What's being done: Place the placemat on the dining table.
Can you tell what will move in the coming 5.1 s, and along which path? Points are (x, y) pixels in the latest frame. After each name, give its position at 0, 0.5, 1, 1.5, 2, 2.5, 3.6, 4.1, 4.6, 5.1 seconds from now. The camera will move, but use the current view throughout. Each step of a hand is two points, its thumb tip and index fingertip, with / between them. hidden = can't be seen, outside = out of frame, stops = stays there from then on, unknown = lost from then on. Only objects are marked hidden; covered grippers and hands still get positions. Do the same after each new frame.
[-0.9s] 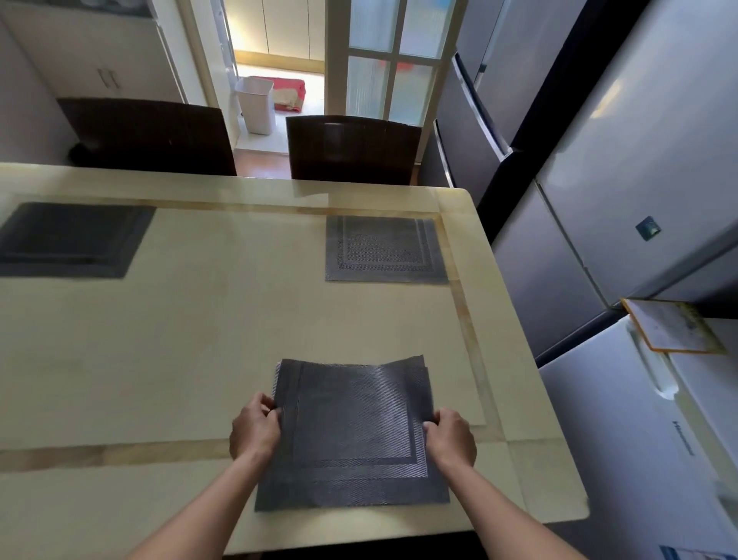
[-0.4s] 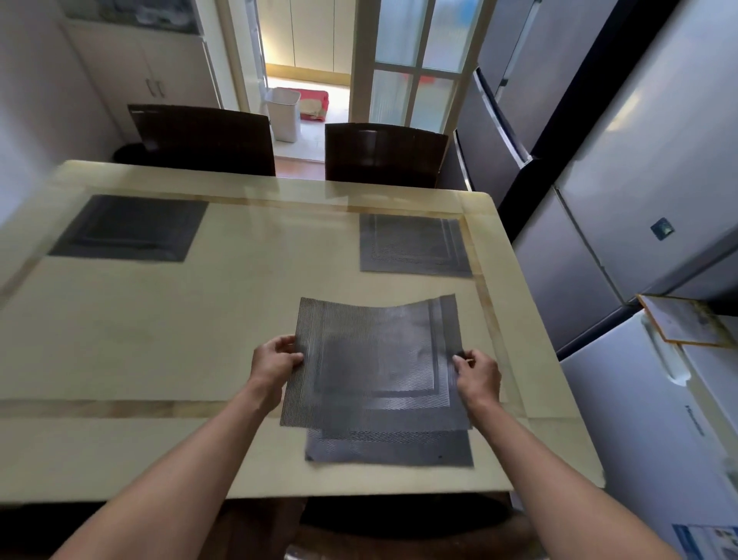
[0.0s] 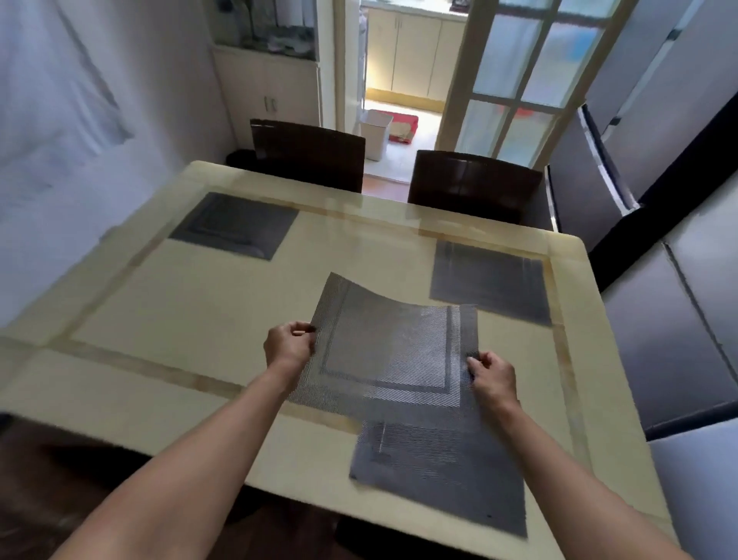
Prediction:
gray woven placemat: (390, 353) (294, 330) (226, 338) (221, 338) (216, 340) (216, 342) (210, 338) (196, 304) stops
left hand: (314, 334)/(315, 327) (192, 299)/(195, 295) (116, 295)/(117, 292) (109, 293)/(109, 294) (107, 295)/(103, 296) (105, 297)/(101, 297) (132, 319)/(141, 297) (188, 328)/(198, 316) (345, 383)/(346, 370) (367, 412)/(353, 398)
right hand: (469, 359)/(462, 359) (329, 321)/(330, 319) (230, 316)/(229, 314) (224, 314)/(224, 318) (220, 323)/(217, 329) (220, 324)/(222, 331) (187, 337)/(200, 320) (248, 348)/(261, 339) (427, 406)/(437, 397) (488, 453)/(502, 449)

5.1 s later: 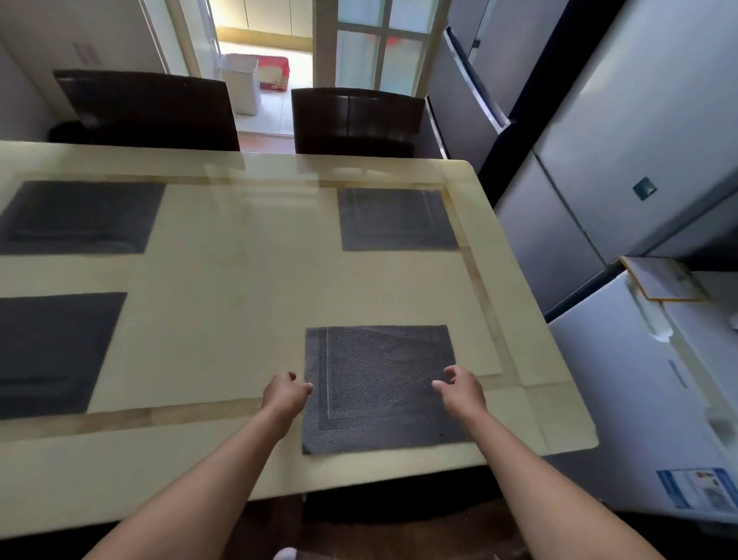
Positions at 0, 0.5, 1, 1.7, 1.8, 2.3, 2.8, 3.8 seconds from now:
gray woven placemat: (381, 384) (377, 387) (410, 346) (414, 341) (414, 341) (414, 337) stops
left hand: (309, 384)/(291, 375) (307, 387)/(309, 384) (349, 337)/(350, 332) (357, 335)/(357, 330) (357, 333)/(357, 329) (357, 331)/(355, 327) (355, 328)/(354, 325) (368, 333)/(352, 315)
right hand: (433, 382)/(444, 373) (460, 388)/(457, 389) (490, 341)/(486, 337) (489, 335)/(490, 334) (489, 334)/(489, 334) (487, 332)/(489, 332) stops

